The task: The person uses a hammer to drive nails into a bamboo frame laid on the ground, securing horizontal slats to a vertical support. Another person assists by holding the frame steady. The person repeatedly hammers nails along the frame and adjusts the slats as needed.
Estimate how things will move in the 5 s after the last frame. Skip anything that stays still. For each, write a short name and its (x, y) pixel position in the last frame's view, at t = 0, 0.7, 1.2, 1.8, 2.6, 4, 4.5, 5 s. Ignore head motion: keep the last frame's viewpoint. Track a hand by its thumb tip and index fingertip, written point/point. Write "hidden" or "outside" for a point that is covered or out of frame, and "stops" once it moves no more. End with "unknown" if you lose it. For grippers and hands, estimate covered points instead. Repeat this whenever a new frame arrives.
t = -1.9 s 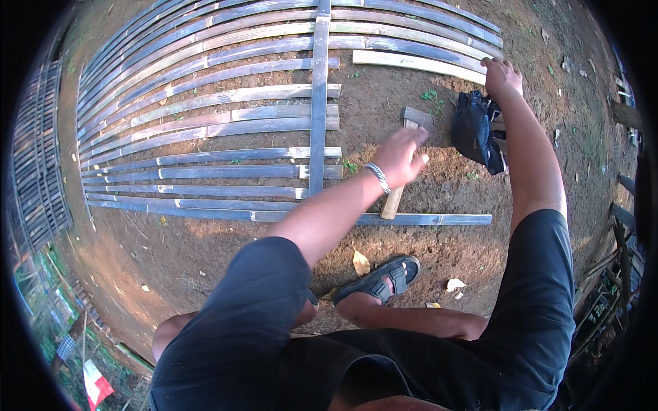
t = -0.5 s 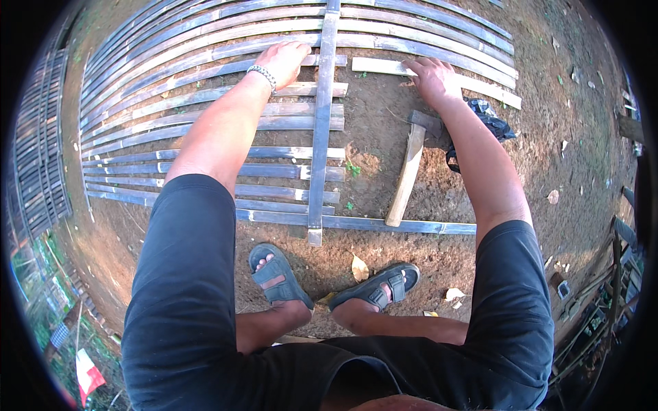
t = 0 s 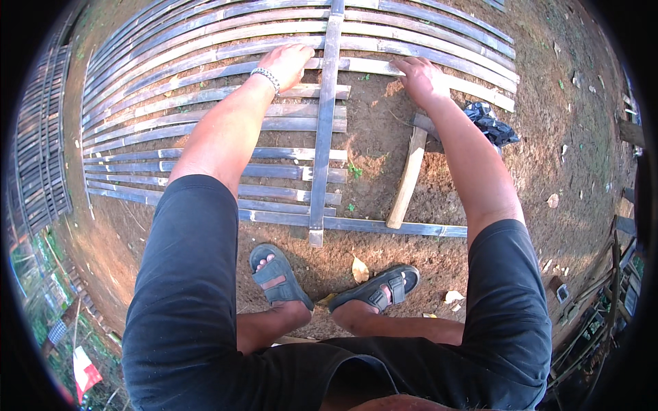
short bamboo slat, pale on one side and blue-grey on the other: (432, 76) (431, 76) (438, 80) (424, 226) (384, 351) (360, 362) stops
left hand: (297, 67)/(307, 54) (298, 69)/(307, 55) (295, 68)/(306, 54) (296, 69)/(304, 53) (354, 193)/(363, 184) (405, 213)/(411, 206) (401, 230)/(408, 224) (399, 230)/(405, 221)
right hand: (406, 74)/(394, 64) (406, 79)/(400, 63) (416, 77)/(408, 65) (558, 81)/(559, 47) (365, 333)/(372, 334) (337, 330)/(338, 335) stops

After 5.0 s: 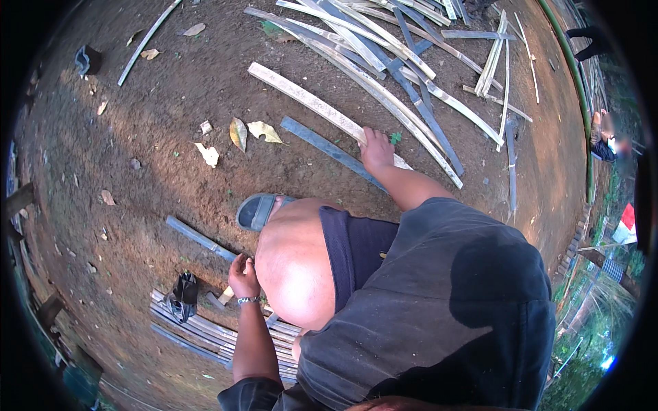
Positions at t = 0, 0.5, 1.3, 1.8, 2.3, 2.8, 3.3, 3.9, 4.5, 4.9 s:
long narrow reddish-tan bamboo slat: (382, 96) (376, 89) (272, 86) (218, 227) (165, 295) (183, 313) (194, 307) (202, 306) stops
left hand: (248, 259)/(243, 256) (245, 274)/(240, 271) (245, 270)/(241, 268) (213, 303)/(214, 296) (251, 327)/(253, 320) (272, 329)/(265, 334) stops
right hand: (361, 146)/(366, 130) (383, 105)/(391, 91) (275, 92)/(276, 82) (229, 229)/(216, 228) (169, 289)/(166, 299) (192, 312)/(195, 316) (199, 304)/(202, 309) (204, 303)/(208, 307) (205, 300)/(209, 308) (207, 302)/(209, 313)

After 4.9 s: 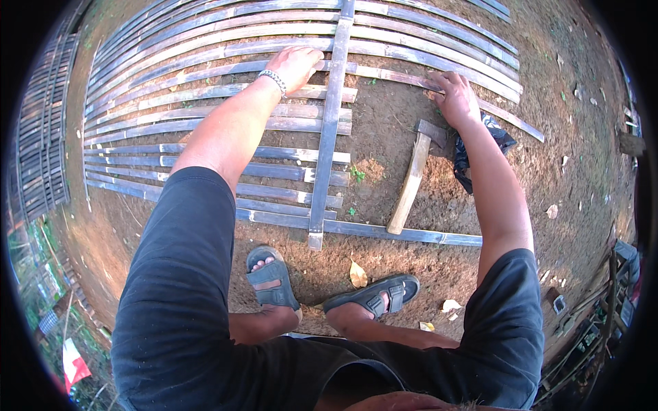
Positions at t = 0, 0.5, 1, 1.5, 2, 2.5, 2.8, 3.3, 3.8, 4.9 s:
left hand: (312, 69)/(318, 57) (329, 78)/(324, 62) (329, 95)/(324, 75) (335, 87)/(328, 71) (342, 87)/(329, 68) (350, 85)/(333, 68) (351, 85)/(334, 68) (353, 84)/(336, 68) (351, 87)/(334, 66) (348, 88)/(333, 66)
right hand: (439, 96)/(432, 74) (376, 137)/(375, 106) (365, 126)/(373, 99) (340, 93)/(343, 84) (341, 81)/(345, 82) (363, 78)/(369, 81) (365, 77)/(369, 79) (363, 77)/(367, 80) (360, 75)/(364, 77) (359, 72)/(364, 73)

